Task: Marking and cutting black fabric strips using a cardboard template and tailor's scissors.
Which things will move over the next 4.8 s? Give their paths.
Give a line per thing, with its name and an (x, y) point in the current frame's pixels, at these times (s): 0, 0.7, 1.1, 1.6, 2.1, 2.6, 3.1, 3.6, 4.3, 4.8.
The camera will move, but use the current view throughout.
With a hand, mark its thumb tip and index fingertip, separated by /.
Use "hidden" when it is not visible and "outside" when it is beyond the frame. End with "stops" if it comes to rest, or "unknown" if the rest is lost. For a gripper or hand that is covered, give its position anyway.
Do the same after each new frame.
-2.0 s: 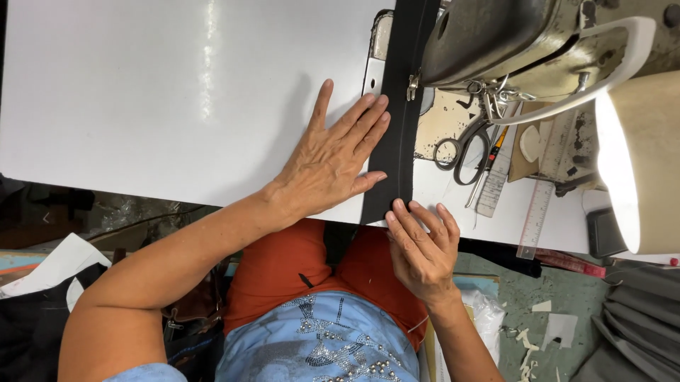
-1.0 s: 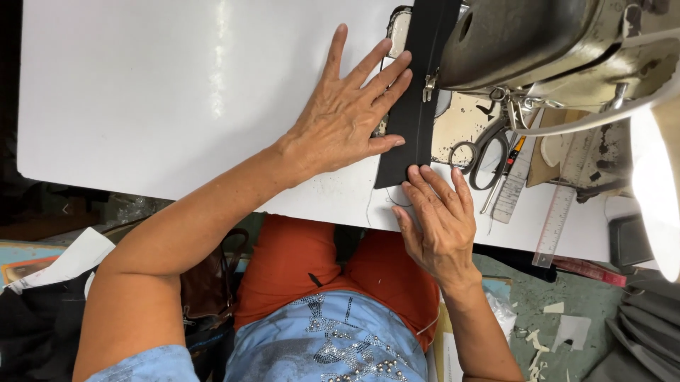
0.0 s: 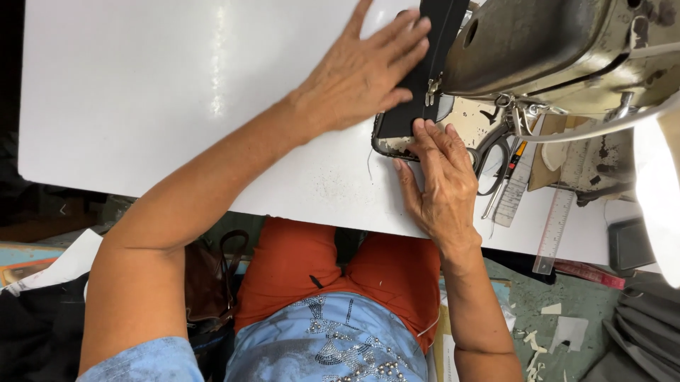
black fabric strip: (433, 45) (431, 47) (432, 42) (439, 33) (437, 22) (446, 14) (456, 5) (391, 4) (218, 20) (226, 18)
black-handled tailor's scissors: (499, 132) (499, 132) (499, 132) (499, 132) (499, 132) (499, 132) (503, 134) (513, 167) (389, 190) (378, 169)
left hand: (414, 100)/(430, 38) (373, 136)/(415, 130) (372, 126)/(413, 125) (378, 109)/(415, 105) (387, 83)/(416, 80) (443, 43)/(422, 2) (444, 56)/(456, 44) outside (347, 88)/(335, 44) (351, 89)/(339, 44)
right hand: (400, 157)/(417, 125) (442, 155)/(428, 129) (445, 155)/(427, 131) (444, 155)/(422, 135) (449, 153)/(429, 142) (460, 158)/(444, 152) (478, 168)/(485, 153) (518, 198)/(523, 174) (418, 244)/(406, 224) (391, 218)/(388, 195)

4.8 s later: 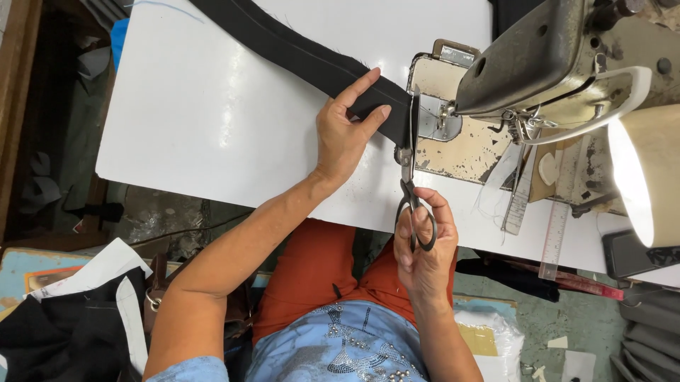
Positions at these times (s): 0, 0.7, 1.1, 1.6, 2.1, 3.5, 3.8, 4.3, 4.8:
black fabric strip: (292, 51) (362, 71) (362, 93) (399, 110) (417, 121) (406, 127) (405, 128) (408, 130) (407, 134)
black-handled tailor's scissors: (408, 172) (424, 213) (431, 234) (414, 248) (420, 241) (412, 246) stops
left hand: (386, 108)/(378, 73) (358, 148)/(372, 128) (357, 162)/(361, 130) (402, 187)/(409, 150) (420, 203)/(427, 160) (412, 209)/(418, 167) (415, 205)/(420, 161) stops
right hand: (422, 210)/(416, 195) (435, 265)/(439, 246) (436, 283)/(435, 291) (409, 299)/(409, 307) (405, 287)/(413, 298) (391, 284)/(406, 302) stops

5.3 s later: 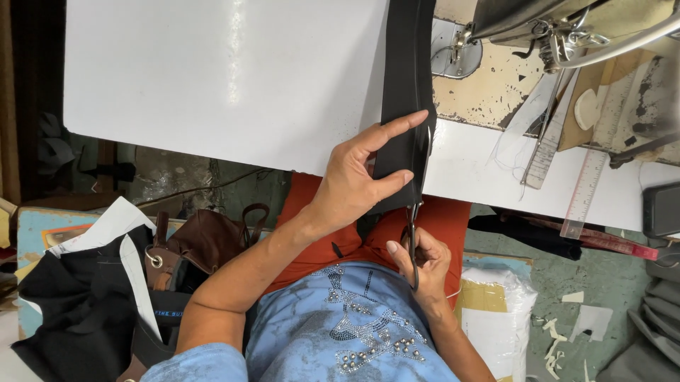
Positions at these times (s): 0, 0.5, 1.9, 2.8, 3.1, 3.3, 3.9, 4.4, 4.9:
black fabric strip: (407, 80) (408, 82) (404, 97) (401, 96) (398, 100) (397, 108) (404, 129) (401, 135) (401, 148)
left hand: (414, 173)/(420, 113) (416, 176)/(418, 113) (412, 179)/(414, 118) (411, 183)/(412, 120) (406, 184)/(409, 122) (409, 160)/(407, 97) (410, 169)/(410, 107) (405, 175)/(408, 117) (407, 186)/(413, 128)

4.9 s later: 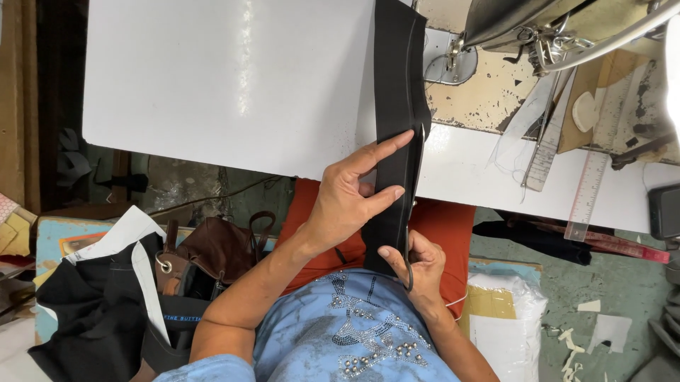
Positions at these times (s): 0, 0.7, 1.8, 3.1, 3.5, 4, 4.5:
black fabric strip: (398, 154) (392, 160) (390, 154) (390, 127) (395, 138) (394, 140) (399, 147)
left hand: (405, 191)/(409, 134) (410, 171)/(411, 107) (399, 166)/(405, 93) (393, 138)/(410, 77) (398, 166)/(414, 109) (400, 169)/(414, 110) (405, 184)/(418, 125)

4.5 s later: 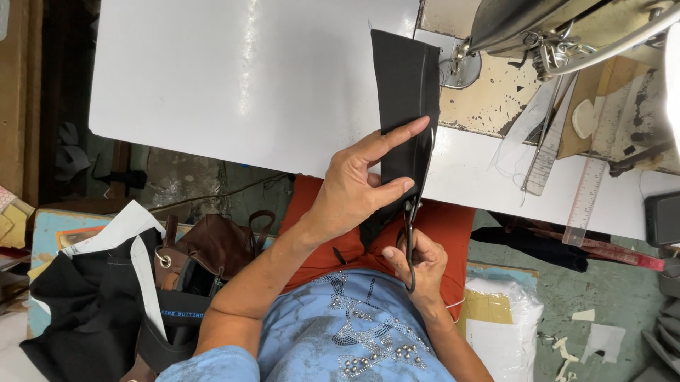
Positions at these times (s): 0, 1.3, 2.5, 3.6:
black fabric strip: (404, 146) (395, 148) (394, 158) (391, 167)
left hand: (408, 183)/(423, 125) (406, 166)/(413, 106) (409, 179)/(418, 118) (398, 167)/(414, 117)
right hand: (384, 247)/(405, 263) (399, 261)/(407, 264) (383, 245)/(408, 263) (393, 250)/(404, 257)

